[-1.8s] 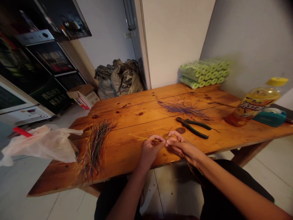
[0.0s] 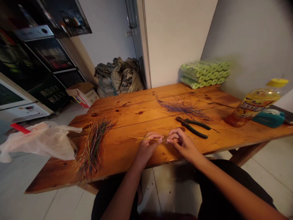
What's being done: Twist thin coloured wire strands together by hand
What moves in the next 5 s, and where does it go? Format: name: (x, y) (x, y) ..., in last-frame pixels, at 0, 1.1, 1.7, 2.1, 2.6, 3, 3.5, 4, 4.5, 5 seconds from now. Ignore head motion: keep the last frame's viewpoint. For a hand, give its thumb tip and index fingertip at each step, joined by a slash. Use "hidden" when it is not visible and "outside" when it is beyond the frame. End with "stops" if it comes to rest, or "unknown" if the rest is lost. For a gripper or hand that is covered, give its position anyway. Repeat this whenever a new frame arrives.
left hand: (162, 139)/(164, 139) (165, 141)/(165, 142) (165, 139)/(165, 140) (165, 141)/(165, 142) (166, 141)/(166, 140) (165, 144)/(166, 142) (167, 143)/(165, 142) (166, 141)/(165, 140) (164, 138)/(166, 138) (167, 142)/(166, 142)
right hand: (167, 140)/(169, 136) (167, 145)/(169, 143) (169, 141)/(168, 141) (168, 143)/(171, 147) (170, 144)/(170, 145) (169, 144)/(172, 148) (169, 143)/(172, 148) (168, 140)/(168, 140) (169, 138)/(172, 144) (169, 140)/(171, 145)

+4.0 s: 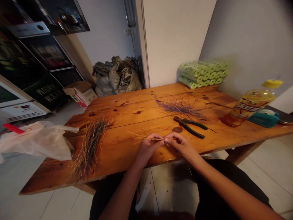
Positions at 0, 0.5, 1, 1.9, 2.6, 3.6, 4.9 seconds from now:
left hand: (164, 141)/(162, 140) (161, 138)/(163, 138) (164, 142)/(163, 142) (164, 139)/(161, 140) (166, 140)/(157, 138) (160, 137)/(152, 138) (163, 139)/(154, 140)

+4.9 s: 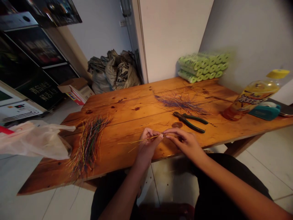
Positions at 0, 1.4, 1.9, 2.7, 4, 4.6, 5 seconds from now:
bunch of thin yellow-orange wire strands: (161, 134) (162, 138) (164, 136) (155, 130) (135, 127) (77, 150) hidden
left hand: (162, 135)/(153, 136) (162, 137)/(156, 135) (163, 135)/(155, 134) (155, 129)/(156, 130) (136, 128)/(137, 127) (83, 142)/(75, 151) (132, 135)/(130, 140)
right hand: (167, 137)/(163, 134) (164, 140)/(162, 142) (166, 137)/(165, 140) (164, 134)/(167, 144) (153, 140)/(157, 151) (154, 138)/(157, 146) (177, 119)/(175, 125)

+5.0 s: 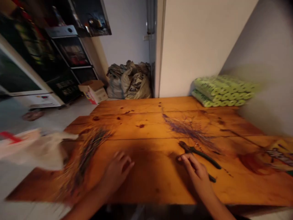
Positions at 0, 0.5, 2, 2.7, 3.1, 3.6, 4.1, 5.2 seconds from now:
thin yellow wire strands: hidden hidden (203, 123) (163, 163) (147, 177) (128, 177) (128, 172) (150, 180)
left hand: (128, 162)/(125, 167) (138, 166)/(135, 170) (133, 167)/(131, 173) (135, 168)/(140, 161) (127, 160)/(130, 149) (109, 161)/(113, 154) (125, 166)/(128, 161) (138, 173)/(139, 168)
right hand: (182, 160)/(179, 165) (208, 159)/(205, 159) (203, 121)/(202, 125) (167, 161)/(167, 166) (152, 192)/(152, 195) (153, 199)/(152, 205) (170, 190)/(169, 194) (162, 193)/(162, 203)

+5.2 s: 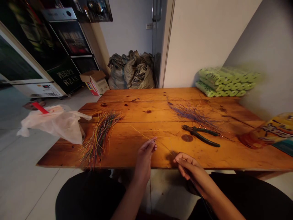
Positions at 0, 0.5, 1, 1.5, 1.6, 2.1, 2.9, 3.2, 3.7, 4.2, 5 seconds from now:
thin yellow wire strands: (165, 147) (157, 143) (159, 146) (171, 155) (171, 155) (165, 151) (174, 161) (174, 160) (173, 159) (174, 158) (163, 158)
left hand: (154, 142)/(155, 139) (148, 140)/(148, 139) (152, 142)/(152, 141) (168, 148)/(168, 147) (168, 148)/(168, 147) (153, 142)/(152, 142) (175, 158)/(173, 159) (173, 157)/(173, 157) (174, 156)/(174, 157) (173, 155)/(172, 156) (160, 150)/(160, 152)
right hand: (175, 156)/(175, 163) (177, 156)/(177, 163) (187, 149)/(185, 154) (177, 154)/(176, 160) (176, 155)/(177, 162) (178, 156)/(178, 161) (178, 156)/(178, 160) (178, 158)/(178, 159) (176, 159)/(175, 159) (175, 161)/(174, 161) (197, 119)/(198, 120)

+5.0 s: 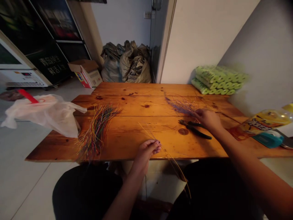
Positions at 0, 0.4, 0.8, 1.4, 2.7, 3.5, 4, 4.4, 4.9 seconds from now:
thin yellow wire strands: (163, 149) (162, 145) (160, 143) (159, 146) (156, 145) stops
thin copper-coloured wire strand: hidden hidden hidden hidden hidden hidden (170, 105) (164, 118) (159, 140)
right hand: (193, 113)/(194, 115) (168, 138)/(165, 136) (162, 143)/(161, 141) (165, 145)/(163, 145) (174, 117)/(174, 117) unknown

